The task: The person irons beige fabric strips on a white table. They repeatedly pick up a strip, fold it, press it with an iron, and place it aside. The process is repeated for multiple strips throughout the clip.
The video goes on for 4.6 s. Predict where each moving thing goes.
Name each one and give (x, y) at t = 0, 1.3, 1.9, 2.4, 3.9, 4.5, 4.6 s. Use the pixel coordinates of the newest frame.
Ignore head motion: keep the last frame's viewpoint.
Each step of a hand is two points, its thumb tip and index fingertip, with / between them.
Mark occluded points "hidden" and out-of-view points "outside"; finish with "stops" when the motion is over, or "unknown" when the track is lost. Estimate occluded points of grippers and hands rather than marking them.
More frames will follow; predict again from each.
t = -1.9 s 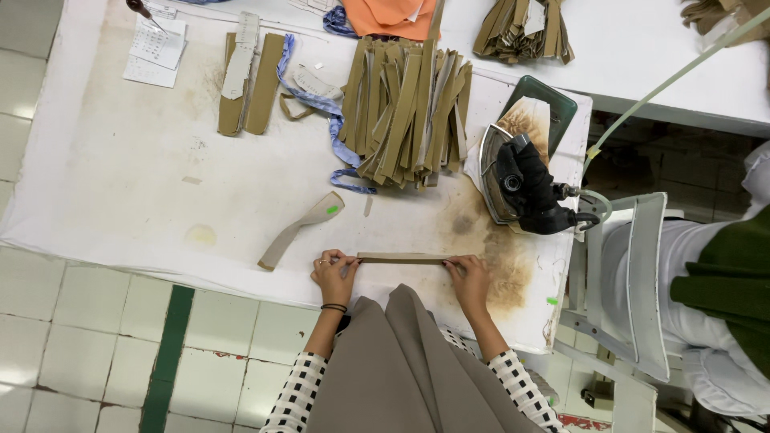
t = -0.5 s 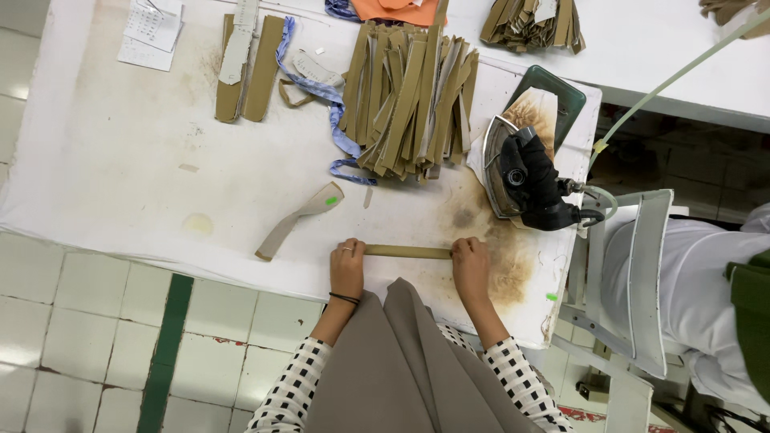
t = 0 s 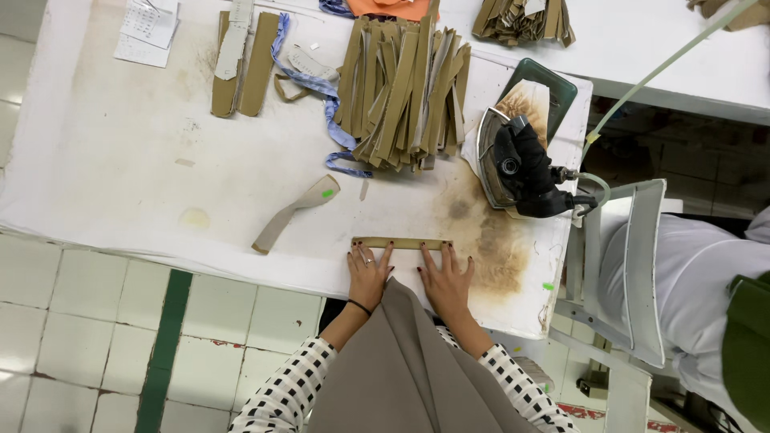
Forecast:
black steam iron: (517, 165) (520, 168) (490, 252) (461, 267) (387, 256) (488, 269) (506, 268)
left hand: (392, 265)/(391, 242) (403, 268)/(411, 248) (402, 266)/(410, 246) (381, 269)/(376, 248) (300, 261)/(307, 250) (365, 240)/(372, 232) (387, 244)/(393, 236)
right hand: (421, 266)/(422, 244) (507, 130)/(528, 130) (473, 250)/(487, 229) (441, 274)/(452, 257) (360, 263)/(373, 243) (465, 262)/(488, 257) (485, 254)/(509, 251)

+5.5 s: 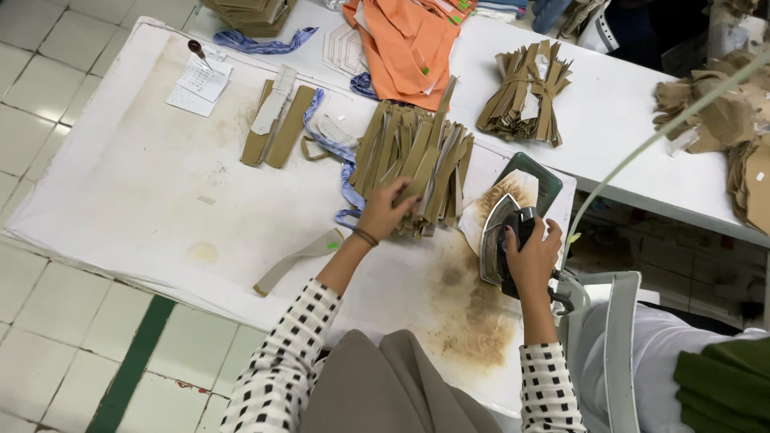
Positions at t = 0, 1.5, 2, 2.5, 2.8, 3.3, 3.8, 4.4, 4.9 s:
beige fabric strip: (295, 259) (418, 320) (381, 302) (406, 329) (390, 309) (397, 301) stops
small green sticker: (332, 245) hidden (534, 361) (537, 339) stops
left hand: (419, 198)/(418, 189) (414, 322)/(416, 329) (378, 305)/(383, 311) (405, 327)/(407, 329) (365, 314)/(369, 296) (387, 310)/(394, 297) (376, 301)/(379, 298) (351, 299)/(345, 301) (350, 299)/(344, 302)
right hand: (510, 230)/(538, 219) (447, 314)/(442, 315) (561, 344)/(561, 346) (456, 320)/(468, 294) (438, 299)/(440, 284) (409, 309)/(405, 304) (426, 306)/(423, 301) (439, 299)/(445, 302) (439, 296)/(446, 300)

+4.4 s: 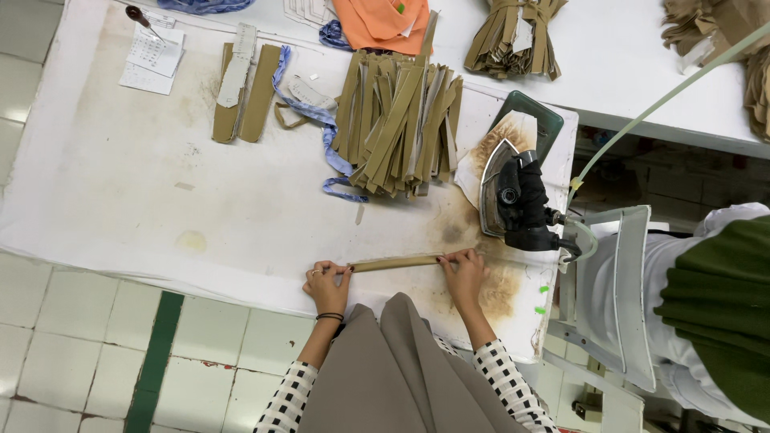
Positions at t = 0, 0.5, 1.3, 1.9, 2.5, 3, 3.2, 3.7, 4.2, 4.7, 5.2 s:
black steam iron: (515, 196) (515, 196) (515, 196) (515, 196) (515, 196) (515, 196) (515, 196) (510, 195) (499, 238) (454, 280) (429, 283)
beige fabric strip: (395, 262) (395, 261) (395, 259) (401, 260) (396, 262) (396, 261) (396, 261) (395, 262) (396, 260) (392, 263) (360, 269)
left hand: (350, 271)/(345, 274) (350, 271)/(344, 275) (346, 270)/(342, 274) (365, 269)/(365, 268) (395, 282)/(399, 259) (396, 285)/(404, 261) (395, 284)/(404, 261) (395, 285)/(401, 263) (393, 284)/(401, 263) (390, 287)/(391, 266) (341, 280)/(352, 272)
right hand: (440, 261)/(447, 263) (440, 257)/(448, 260) (439, 256)/(450, 260) (436, 258)/(434, 260) (408, 283)/(410, 260) (411, 286)/(412, 261) (412, 281)/(418, 259) (509, 160)/(533, 162) (487, 224)/(508, 215) (429, 269)/(447, 256) (407, 294)/(418, 273)

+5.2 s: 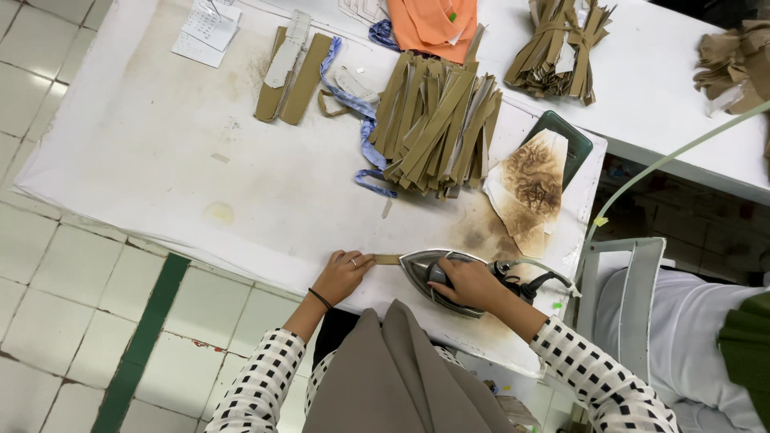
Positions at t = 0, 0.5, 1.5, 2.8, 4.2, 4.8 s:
black steam iron: (450, 281) (433, 274) (468, 286) (525, 209) (521, 211) (531, 213)
beige fabric strip: (387, 259) (373, 258) (411, 261) (447, 110) hidden hidden
stack of beige fabric strips: (292, 78) (292, 78) (292, 78) (292, 78) (313, 235) (305, 229)
left hand: (362, 269)/(374, 262) (353, 261)/(366, 259) (321, 245)/(330, 233) (455, 128)/(449, 100) (316, 266)/(299, 258) (298, 251)/(286, 238)
right hand: (431, 288)/(442, 270) (415, 282)/(425, 265) (451, 276)/(469, 269) (538, 172)/(554, 184) (533, 173)/(551, 184) (317, 273)/(327, 263)

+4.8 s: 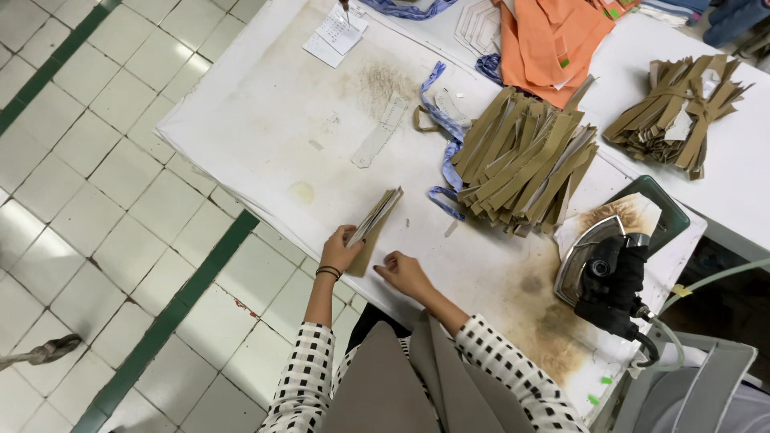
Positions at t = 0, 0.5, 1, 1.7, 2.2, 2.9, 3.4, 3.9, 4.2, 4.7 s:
stack of beige fabric strips: (373, 226) (365, 203) (363, 229) stops
beige fabric strip: hidden (409, 236) (468, 285) (454, 287) (473, 296) (471, 298) (473, 298) (469, 297) stops
left hand: (363, 243)/(356, 229) (358, 240)/(357, 212) (440, 258)/(445, 257) (424, 275)/(430, 263) (421, 277)/(423, 261) (418, 277)/(420, 263) (419, 268)/(419, 263) (415, 266)/(414, 258) stops
right hand: (376, 268)/(386, 262) (417, 271)/(421, 269) (505, 305)/(495, 298) (486, 301)/(486, 296) (427, 271)/(427, 270) (430, 273)/(432, 271) (430, 270)/(429, 269) (423, 271)/(425, 268) (427, 271)/(428, 271) (422, 270)/(419, 261)

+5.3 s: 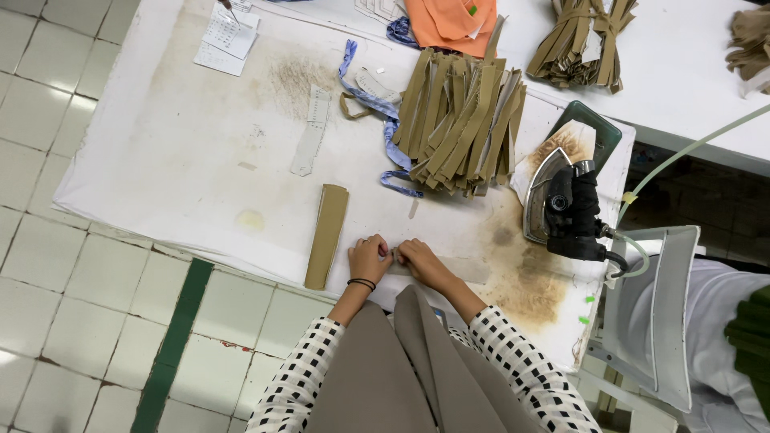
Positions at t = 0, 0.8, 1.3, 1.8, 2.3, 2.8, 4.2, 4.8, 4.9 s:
beige fabric strip: (448, 268) (449, 268) (450, 268) (452, 267) (441, 266) (443, 266) (446, 264) (433, 245) (451, 238)
beige fabric strip: hidden hidden hidden hidden hidden hidden (399, 255) (423, 266) (427, 262)
small green sticker: hidden hidden hidden hidden (531, 281) (582, 317) (575, 317) stops
right hand: (402, 260)/(402, 261) (402, 261)/(402, 257) (404, 261)/(405, 258) (407, 260)/(404, 255) (532, 288)/(542, 276) (575, 320)/(591, 312) (409, 270)/(409, 268) (439, 247)/(433, 243) (459, 242)/(453, 239)

